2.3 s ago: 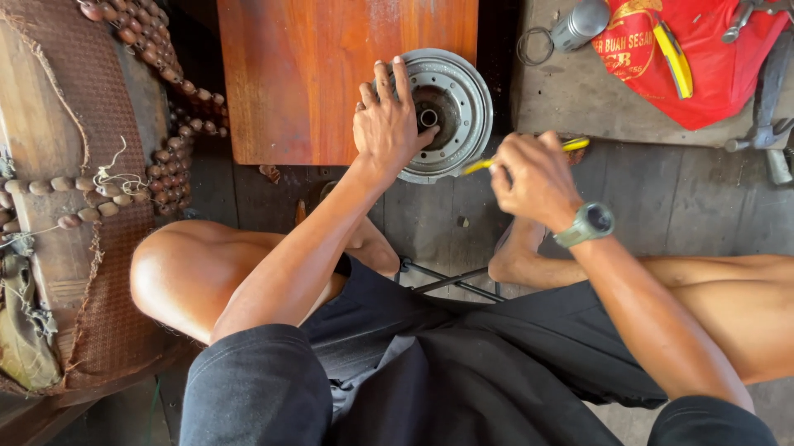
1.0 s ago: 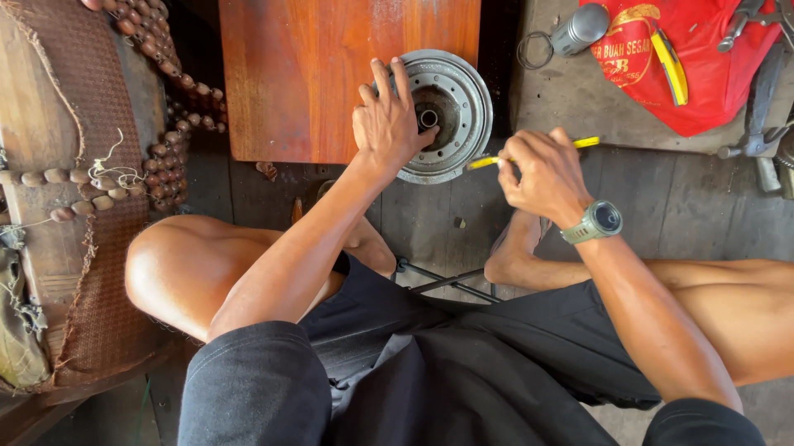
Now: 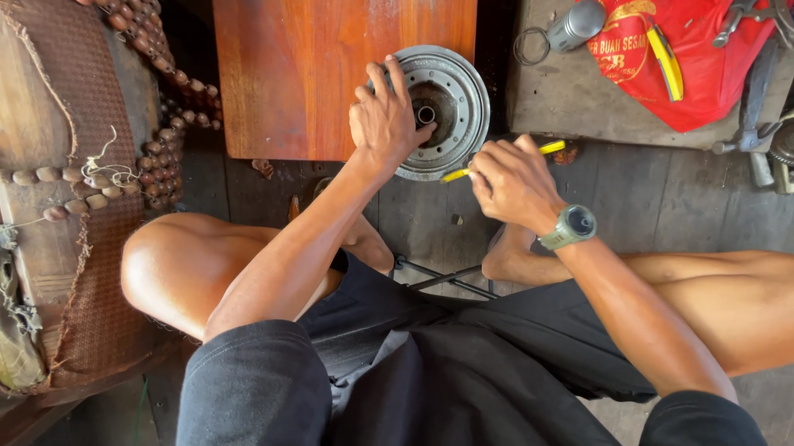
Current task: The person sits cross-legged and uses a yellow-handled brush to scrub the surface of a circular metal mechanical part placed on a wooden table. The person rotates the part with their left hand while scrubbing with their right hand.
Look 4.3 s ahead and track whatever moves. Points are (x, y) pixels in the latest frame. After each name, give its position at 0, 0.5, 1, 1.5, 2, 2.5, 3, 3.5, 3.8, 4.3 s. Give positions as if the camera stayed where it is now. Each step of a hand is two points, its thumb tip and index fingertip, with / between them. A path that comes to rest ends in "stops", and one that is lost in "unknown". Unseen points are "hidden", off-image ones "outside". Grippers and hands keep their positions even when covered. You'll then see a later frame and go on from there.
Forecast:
yellow-handled brush: (504, 161) (548, 139) (519, 153) (523, 148) (507, 159) (527, 147) (513, 154) (511, 158) (517, 154) (511, 160)
right hand: (481, 169)/(482, 177) (520, 147)/(522, 149) (494, 163)/(494, 169) (502, 157)/(500, 160) (484, 165)/(488, 175) (499, 154)/(504, 161) (489, 167)/(490, 173) (490, 169)/(491, 173) (496, 163)/(500, 169) (488, 172)/(490, 175)

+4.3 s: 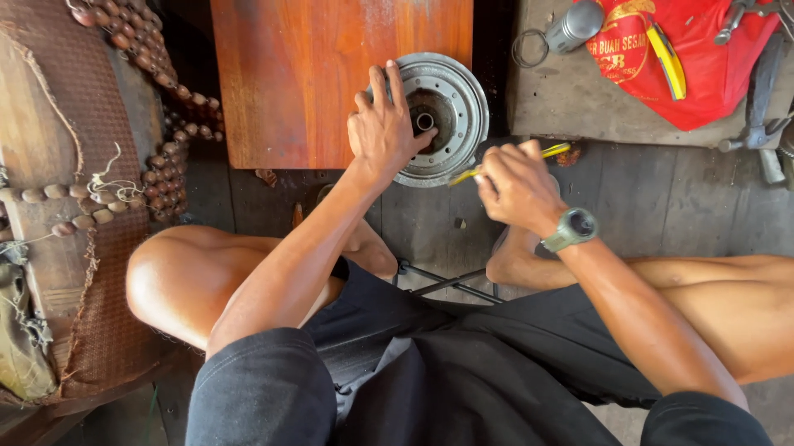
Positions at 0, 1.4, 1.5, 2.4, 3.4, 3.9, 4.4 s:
yellow-handled brush: (510, 164) (530, 150) (524, 154) (528, 150) (516, 159) (529, 150) (501, 167)
right hand: (487, 176)/(488, 179) (505, 158)/(510, 165) (496, 163)/(500, 168) (499, 160)/(504, 161) (489, 169)/(495, 173) (504, 159)/(508, 164) (481, 176)/(483, 184)

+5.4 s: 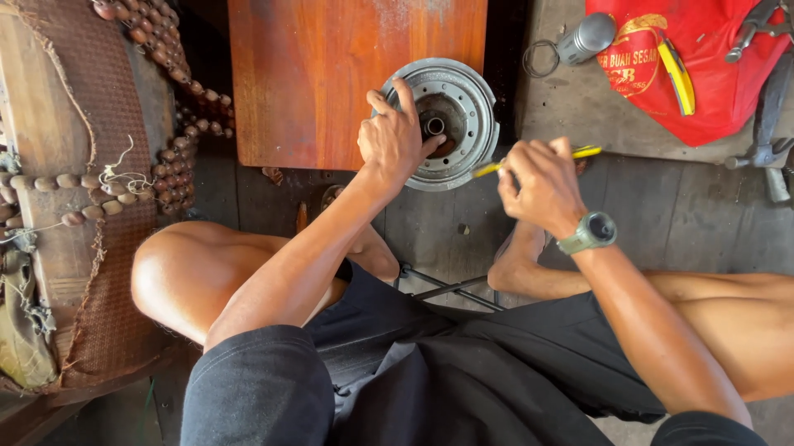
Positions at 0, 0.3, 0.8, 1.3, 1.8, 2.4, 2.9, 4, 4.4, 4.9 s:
yellow-handled brush: (537, 161) (544, 156) (512, 174) (529, 165) (527, 166) (529, 163) (517, 171) (521, 171) (524, 171) (505, 177)
left hand: (445, 137)/(393, 79) (453, 156)/(394, 78) stops
right hand: (512, 171)/(515, 177) (517, 164)/(523, 171) (488, 183)/(492, 190) (503, 173)/(507, 179) (500, 175)/(502, 182) (502, 171)/(507, 176) (489, 178)/(494, 189) (493, 173)/(500, 190) (495, 176)/(497, 184) (476, 179)/(486, 195)

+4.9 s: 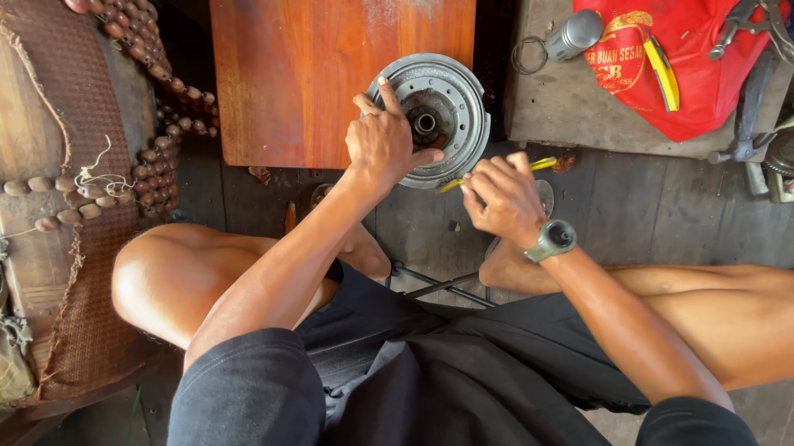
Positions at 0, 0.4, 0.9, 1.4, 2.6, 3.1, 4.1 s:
yellow-handled brush: (498, 175) (503, 172) (525, 159) (516, 165) (502, 170) (517, 163) (500, 172)
right hand: (468, 176)/(479, 193) (475, 175)/(483, 190) (498, 164)/(506, 175) (485, 172)/(490, 182) (471, 179)/(479, 188) (487, 171)/(492, 181) (472, 176)/(480, 191)

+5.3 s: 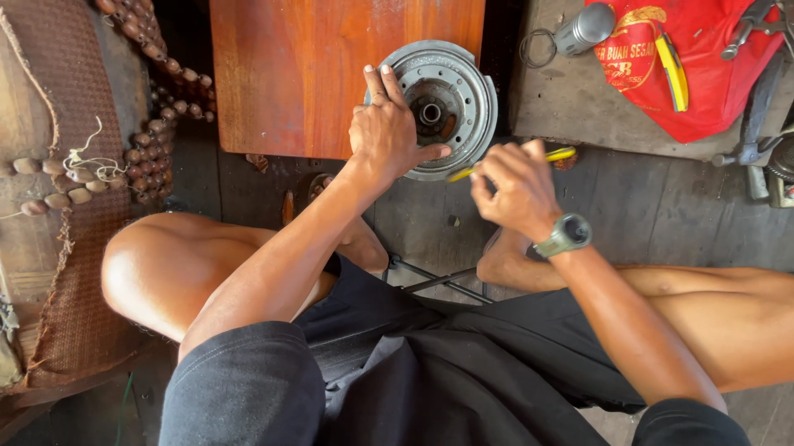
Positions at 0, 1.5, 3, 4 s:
yellow-handled brush: (511, 165) (502, 170) (497, 172) (533, 151)
right hand: (481, 172)/(487, 180) (472, 176)/(480, 186) (465, 178)/(473, 189) (500, 159)/(511, 167)

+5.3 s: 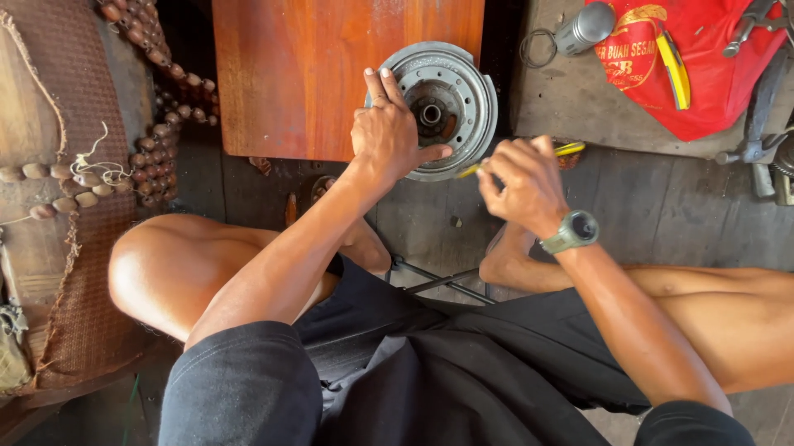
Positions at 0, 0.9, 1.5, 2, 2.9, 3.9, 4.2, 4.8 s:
yellow-handled brush: (521, 160) (504, 167) (524, 148) (511, 149) (523, 141) (534, 134) (526, 138) (521, 141)
right hand: (486, 166)/(494, 178) (470, 175)/(481, 184) (490, 159)/(496, 170) (488, 161)/(486, 173) (508, 155)/(499, 167) (502, 146)/(508, 159) (494, 151)/(500, 164) (494, 151)/(496, 167)

